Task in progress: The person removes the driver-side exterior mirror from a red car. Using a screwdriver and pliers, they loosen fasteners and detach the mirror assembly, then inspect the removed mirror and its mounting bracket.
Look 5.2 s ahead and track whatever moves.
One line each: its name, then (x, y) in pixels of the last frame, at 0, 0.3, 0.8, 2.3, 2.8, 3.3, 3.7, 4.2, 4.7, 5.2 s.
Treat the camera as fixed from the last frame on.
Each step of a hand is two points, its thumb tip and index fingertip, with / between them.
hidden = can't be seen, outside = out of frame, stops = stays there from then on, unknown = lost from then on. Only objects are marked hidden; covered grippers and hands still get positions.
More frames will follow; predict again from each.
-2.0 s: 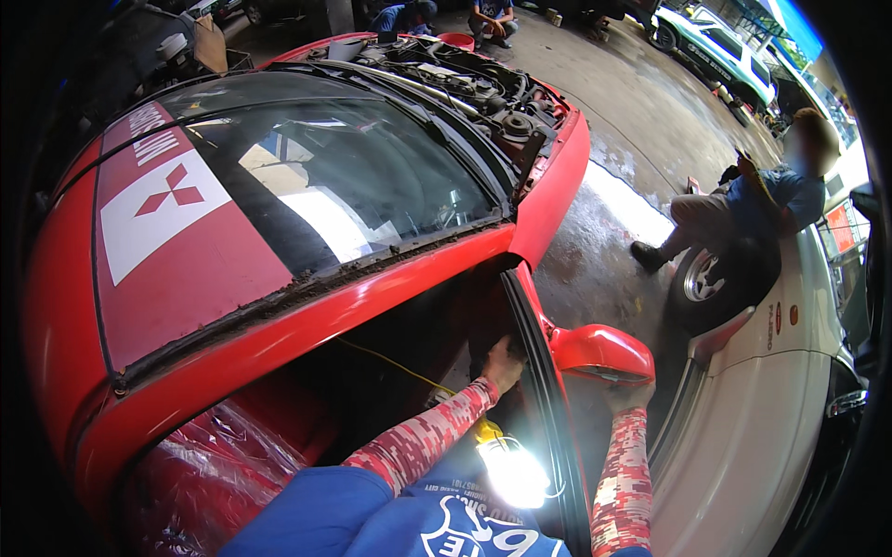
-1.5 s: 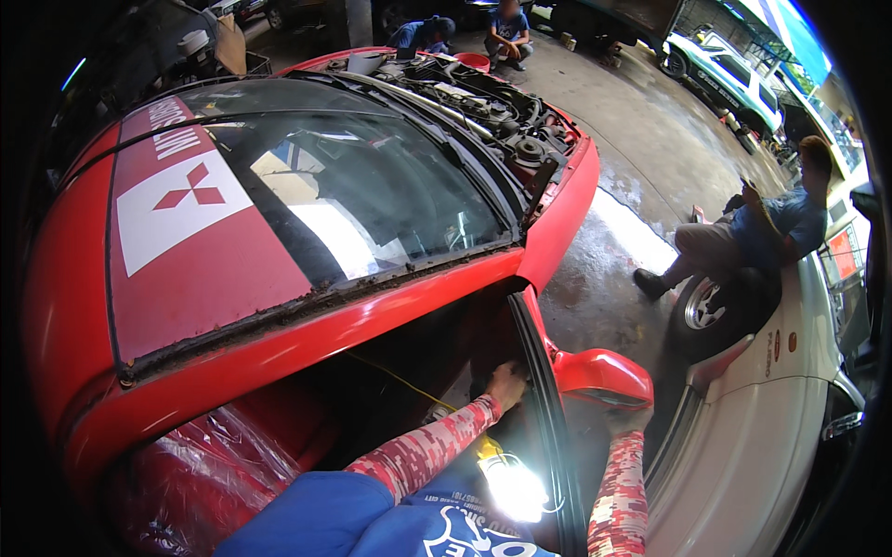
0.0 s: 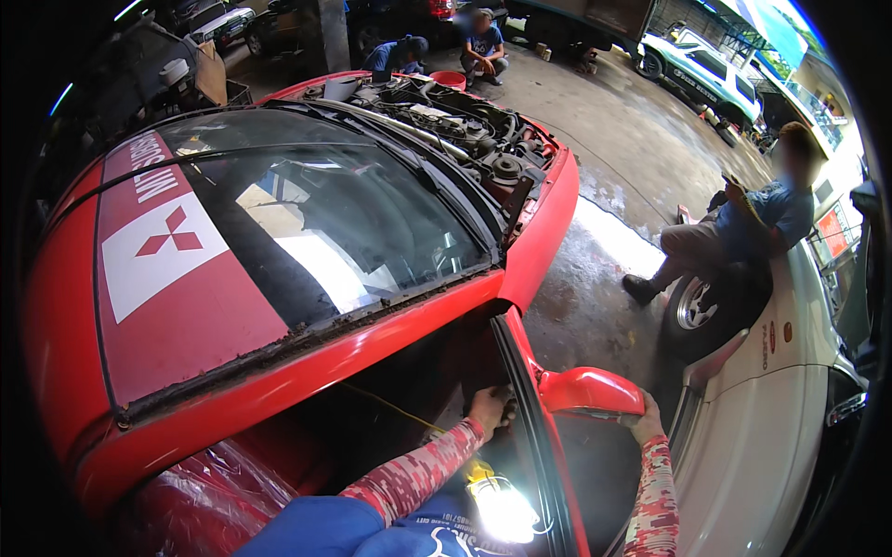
red side mirror assembly: (588, 393) (589, 389) (589, 387) (598, 387) (631, 371) (683, 299) (552, 259) (358, 529) outside outside
left hand: (510, 385)/(515, 393) (503, 390)/(509, 391) (523, 376)/(515, 366) (583, 400)/(572, 373) (610, 383)/(600, 344) (617, 305)/(616, 275) (455, 319)/(496, 262) (241, 548)/(312, 491) outside (199, 544)/(220, 532)
right hand: (616, 418)/(627, 391) (622, 406)/(629, 384) (621, 404)/(626, 383) (616, 415)/(621, 392) (668, 394)/(673, 365) (780, 308)/(790, 238) (686, 211)/(643, 199) outside/(436, 427) outside outside

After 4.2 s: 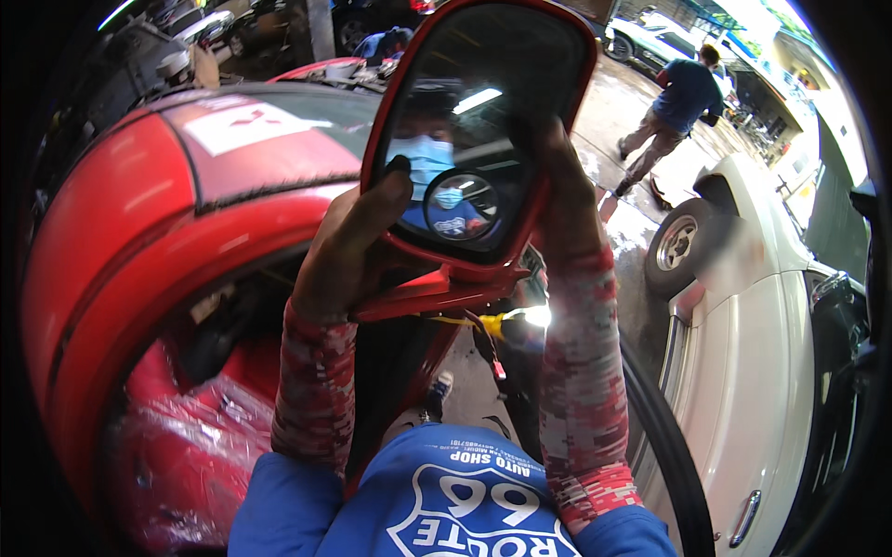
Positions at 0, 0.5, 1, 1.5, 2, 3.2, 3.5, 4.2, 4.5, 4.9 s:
red side mirror assembly: (471, 160) (403, 364) (363, 384) (303, 420) (298, 430) (322, 425) (332, 418) (340, 382) (347, 370) (344, 363)
left hand: (390, 168)/(431, 167) (320, 392)/(364, 368) (228, 414)/(256, 395) (208, 432)/(213, 419) (265, 437)/(263, 426) (284, 424)/(282, 415) (294, 419)/(296, 407) (308, 375)/(300, 369) (312, 368)/(311, 362) (309, 359)/(306, 356)
right hand: (537, 129)/(504, 110) (423, 476)/(387, 408) (338, 488)/(326, 431) (314, 443)/(291, 427) (325, 429)/(298, 424) (327, 425)/(302, 429) (332, 417)/(310, 427) (340, 376)/(317, 396) (345, 365)/(320, 384) (343, 354)/(319, 365)

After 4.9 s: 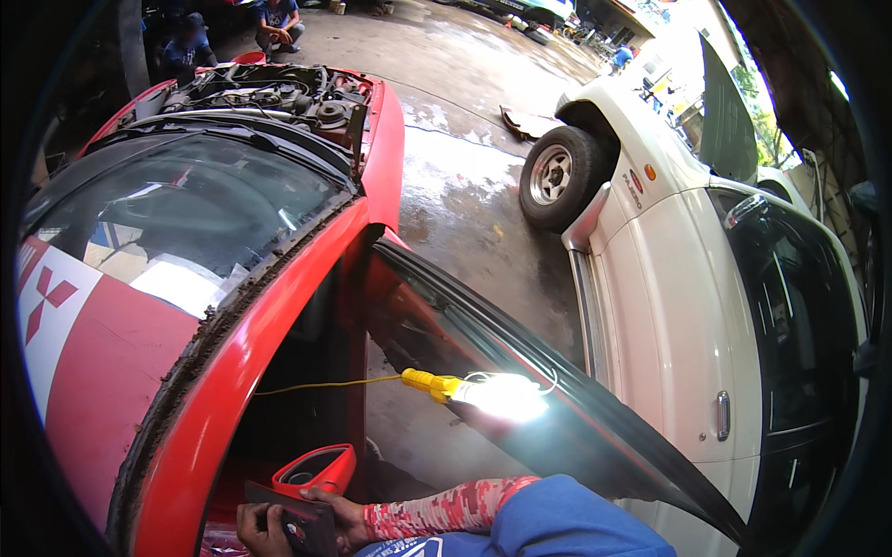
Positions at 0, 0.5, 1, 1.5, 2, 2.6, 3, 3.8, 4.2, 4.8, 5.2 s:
red side mirror assembly: (307, 493) (310, 511) (327, 551) outside outside outside outside outside stops
left hand: (274, 510)/(268, 507) (275, 531)/(267, 522) outside outside outside outside outside outside outside stops
right hand: (300, 487)/(287, 510) (304, 501)/(299, 534) (321, 544)/outside outside (354, 553)/(313, 556) (360, 553)/(314, 552) (358, 554)/(317, 554) (339, 556)/outside (338, 555)/outside (338, 544)/outside (340, 546)/outside

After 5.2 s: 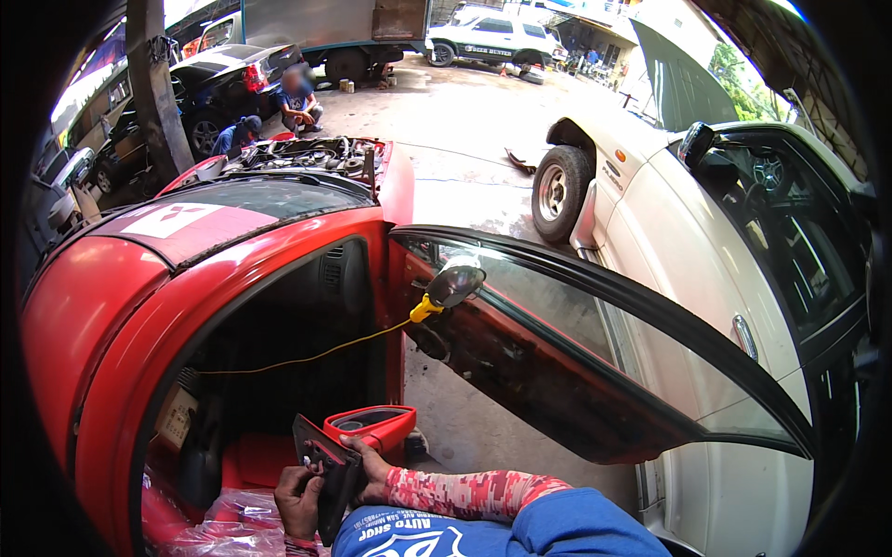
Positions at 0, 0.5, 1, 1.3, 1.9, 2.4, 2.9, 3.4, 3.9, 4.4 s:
red side mirror assembly: (354, 446) (349, 449) (347, 448) (341, 450) (333, 451) (326, 434) (334, 430) (343, 442) stops
left hand: (323, 481)/(315, 475) (317, 483)/(313, 477) (325, 478)/(318, 475) (328, 479)/(316, 474) (314, 483)/(310, 475) (343, 481)/(338, 475) (347, 456)/(329, 443) (355, 504)/(358, 498) (330, 480)/(326, 474) (338, 478)/(335, 477)
right hand: (340, 434)/(320, 453) (339, 436)/(317, 454) (350, 433)/(326, 452) (350, 431)/(327, 450) (353, 427)/(326, 443) (367, 412)/(327, 419) (368, 412)/(335, 414) (366, 424)/(337, 432) (341, 445)/(326, 454) (339, 451)/(318, 462)

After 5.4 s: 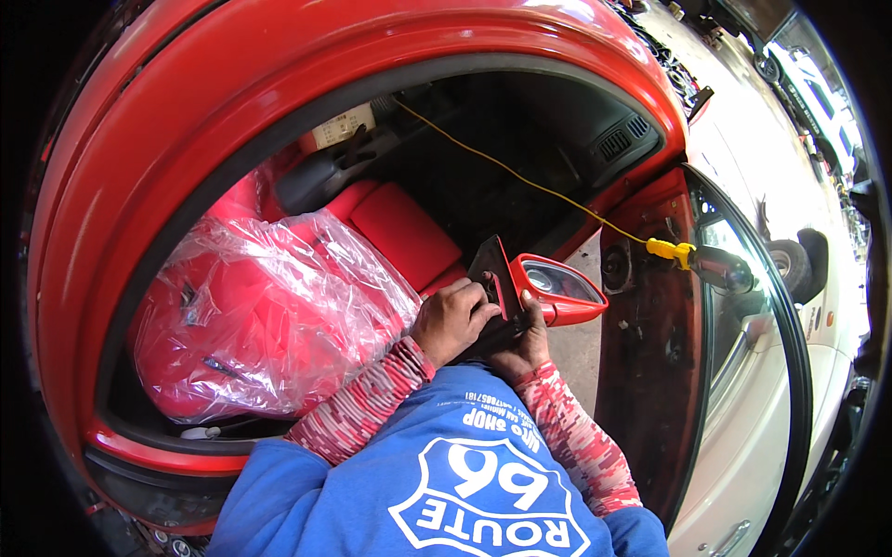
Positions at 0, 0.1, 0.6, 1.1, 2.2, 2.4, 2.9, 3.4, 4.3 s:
red side mirror assembly: (532, 292) (531, 292) (529, 286) (523, 292) (548, 329) (556, 352) (520, 379) (452, 398) (409, 402)
left hand: (495, 307)/(482, 302) (493, 308)/(482, 302) (484, 301)/(477, 296) (488, 307)/(478, 301) (518, 353)/(509, 342) (532, 370)/(519, 362) (503, 394)/(489, 394) (437, 420)/(434, 415) (378, 429)/(375, 411)
right hand: (528, 292)/(492, 283) (528, 291)/(492, 283) (517, 284)/(482, 278) (517, 288)/(481, 281) (540, 326)/(505, 323) (554, 347)/(518, 342) (526, 371)/(487, 375) (462, 390)/(424, 394) (429, 388)/(397, 384)

